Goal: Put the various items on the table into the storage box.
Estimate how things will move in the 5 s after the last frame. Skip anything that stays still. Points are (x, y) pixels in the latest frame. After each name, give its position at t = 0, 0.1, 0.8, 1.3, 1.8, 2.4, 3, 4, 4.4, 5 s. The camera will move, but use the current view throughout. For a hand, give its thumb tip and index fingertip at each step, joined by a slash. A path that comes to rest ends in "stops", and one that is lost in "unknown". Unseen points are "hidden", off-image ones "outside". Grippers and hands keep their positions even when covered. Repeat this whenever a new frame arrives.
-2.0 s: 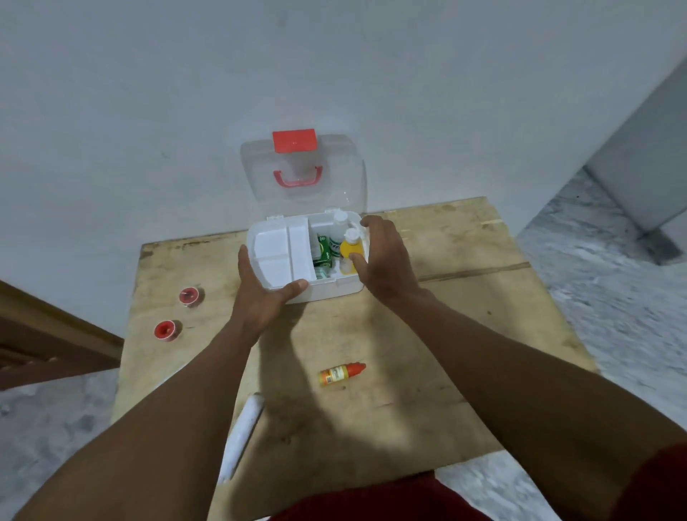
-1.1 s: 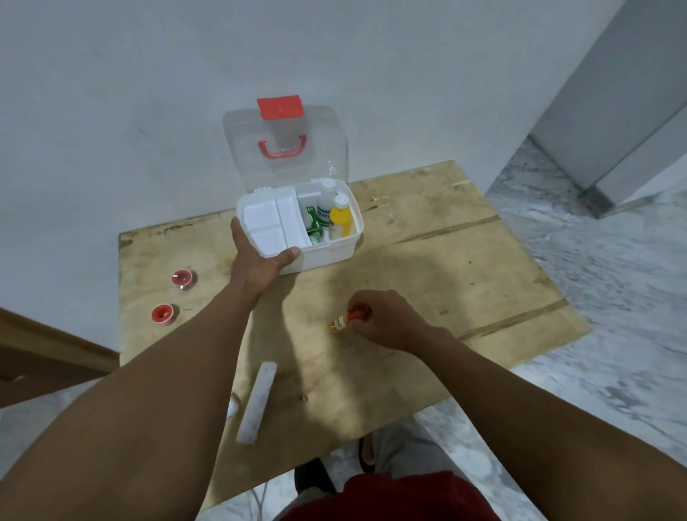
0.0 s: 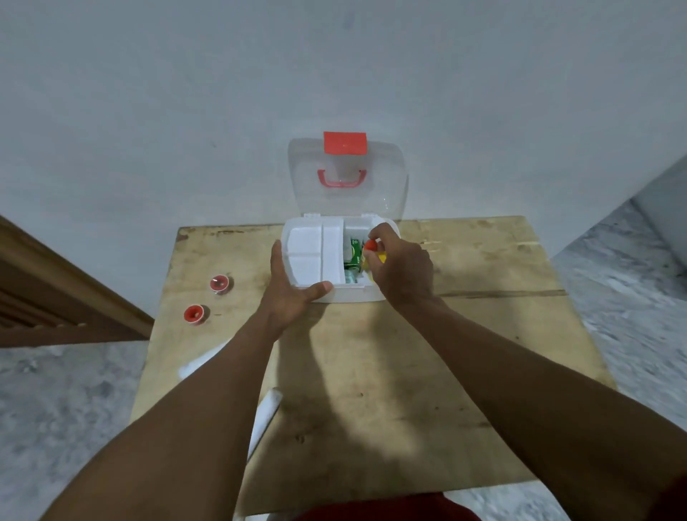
small orange bottle with red cap: (369, 251) (368, 249) (361, 252) (358, 261) (362, 264) (366, 268) stops
left hand: (333, 283)/(291, 242) (332, 283)/(293, 241) (332, 281)/(294, 235) (330, 284)/(291, 238) (330, 283)/(289, 238) (330, 285)/(291, 239) (334, 282)/(299, 241) (336, 284)/(296, 244) (334, 282)/(274, 247) (280, 430)/(218, 401)
right hand: (370, 248)/(372, 241) (369, 245)/(371, 241) (367, 250)/(365, 239) (370, 257)/(363, 253) (375, 258)/(368, 252) (376, 278)/(395, 256) (371, 298)/(378, 227) (369, 292)/(378, 228) (368, 290)/(376, 229) (369, 286)/(392, 220)

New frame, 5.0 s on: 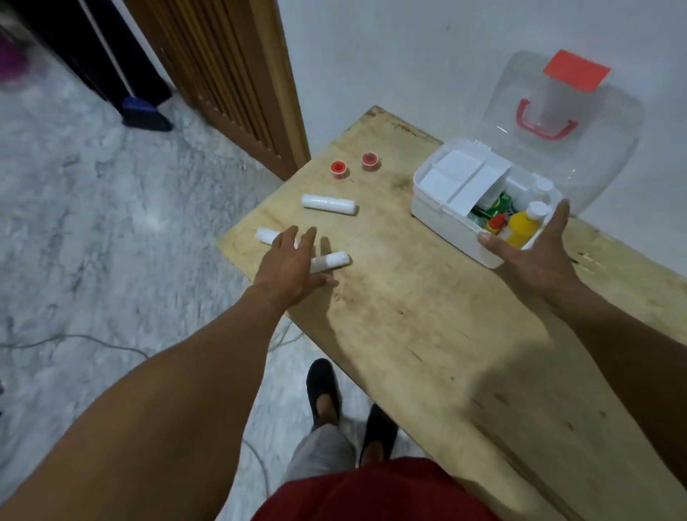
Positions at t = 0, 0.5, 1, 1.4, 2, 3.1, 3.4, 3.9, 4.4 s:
white bandage roll: (323, 263) (325, 259) (337, 257) (343, 263) (404, 191) (505, 209) (513, 227) (518, 235) (518, 235)
white bandage roll: (277, 238) (280, 245) (322, 246) (338, 249) (406, 181) (500, 170) (514, 193) (514, 193) (509, 189)
left hand: (329, 280)/(309, 228) (323, 260)/(307, 250) (330, 264)/(316, 242) (331, 257)/(325, 248) (413, 192)/(406, 192) (509, 200)/(515, 182) (515, 218)/(525, 203) (530, 203)/(522, 211) (515, 188)/(523, 183)
right hand: (481, 233)/(561, 196) (481, 234)/(559, 197) (480, 234)/(554, 194) (480, 235)/(554, 192) (476, 239)/(553, 190) (476, 232)/(550, 179) (476, 235)/(550, 181) (477, 235)/(555, 186) (474, 237)/(551, 188)

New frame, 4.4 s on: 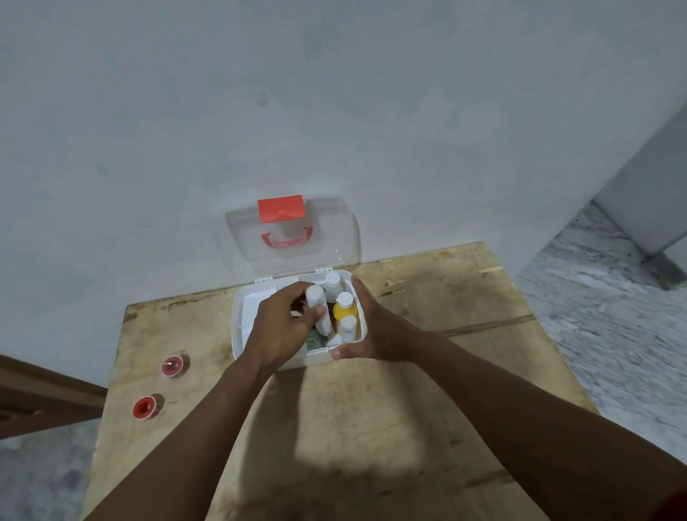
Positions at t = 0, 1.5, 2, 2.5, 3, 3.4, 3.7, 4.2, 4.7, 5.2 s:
white bandage roll: (319, 309) (337, 325) stops
white bandage roll: (171, 461) (171, 461) (171, 461) (174, 452) (188, 436) (233, 345) (263, 321) (282, 313) (286, 313) (289, 314)
left hand: (321, 304)/(323, 297) (308, 322)/(318, 316) (238, 441)/(240, 416) (178, 474)/(194, 424) (184, 459)/(192, 405) (245, 359)/(224, 314) (278, 336)/(252, 295) (292, 324)/(273, 287) (297, 324)/(280, 284) (304, 326)/(287, 292)
right hand: (328, 355)/(337, 274) (329, 355)/(345, 274) (333, 351)/(351, 275) (331, 343)/(352, 278) (324, 348)/(348, 279) (332, 347)/(351, 280) (330, 352)/(348, 275) stops

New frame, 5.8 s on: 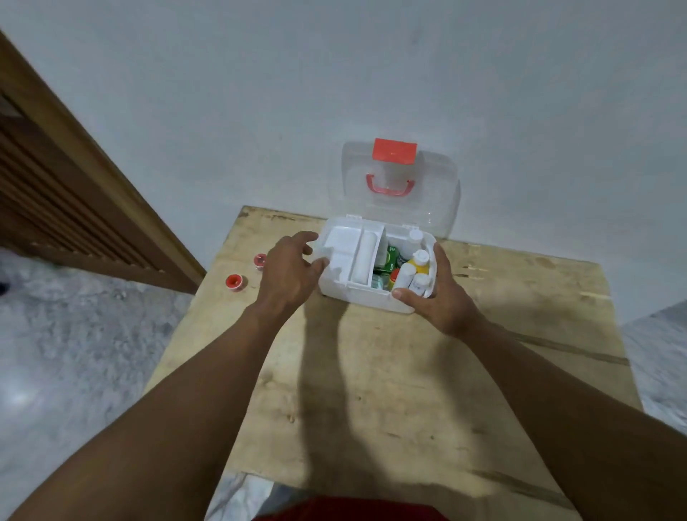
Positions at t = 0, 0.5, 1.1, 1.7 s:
left hand: (325, 257)/(315, 232) (242, 301)/(239, 282) (249, 287)/(233, 260) (277, 266)/(258, 236)

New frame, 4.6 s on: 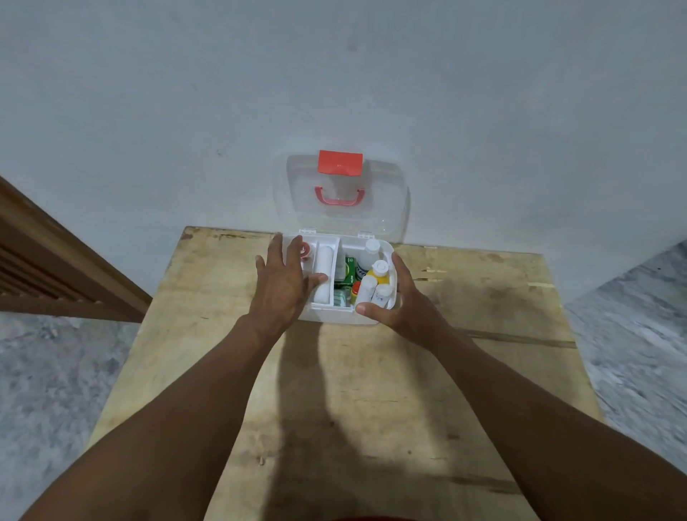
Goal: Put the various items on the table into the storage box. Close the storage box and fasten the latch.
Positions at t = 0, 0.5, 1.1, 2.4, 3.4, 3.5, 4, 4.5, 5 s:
clear storage box lid with red handle and latch: (346, 196) (346, 196) (346, 196) (340, 218) (335, 269) (334, 270) (336, 269) (336, 268) (336, 263)
left hand: (325, 271)/(296, 237) (322, 303)/(290, 253) (302, 304)/(286, 264) (295, 306)/(282, 260) (296, 298)/(272, 247) (296, 297)/(272, 247) (316, 307)/(280, 254) (314, 300)/(281, 257) (317, 297)/(280, 252)
right hand: (361, 308)/(385, 250) (363, 310)/(382, 260) (346, 306)/(385, 254) (348, 235)/(350, 229) (337, 323)/(345, 300) (340, 315)/(355, 276) (331, 308)/(362, 272) (335, 306)/(364, 274) (345, 305)/(372, 268)

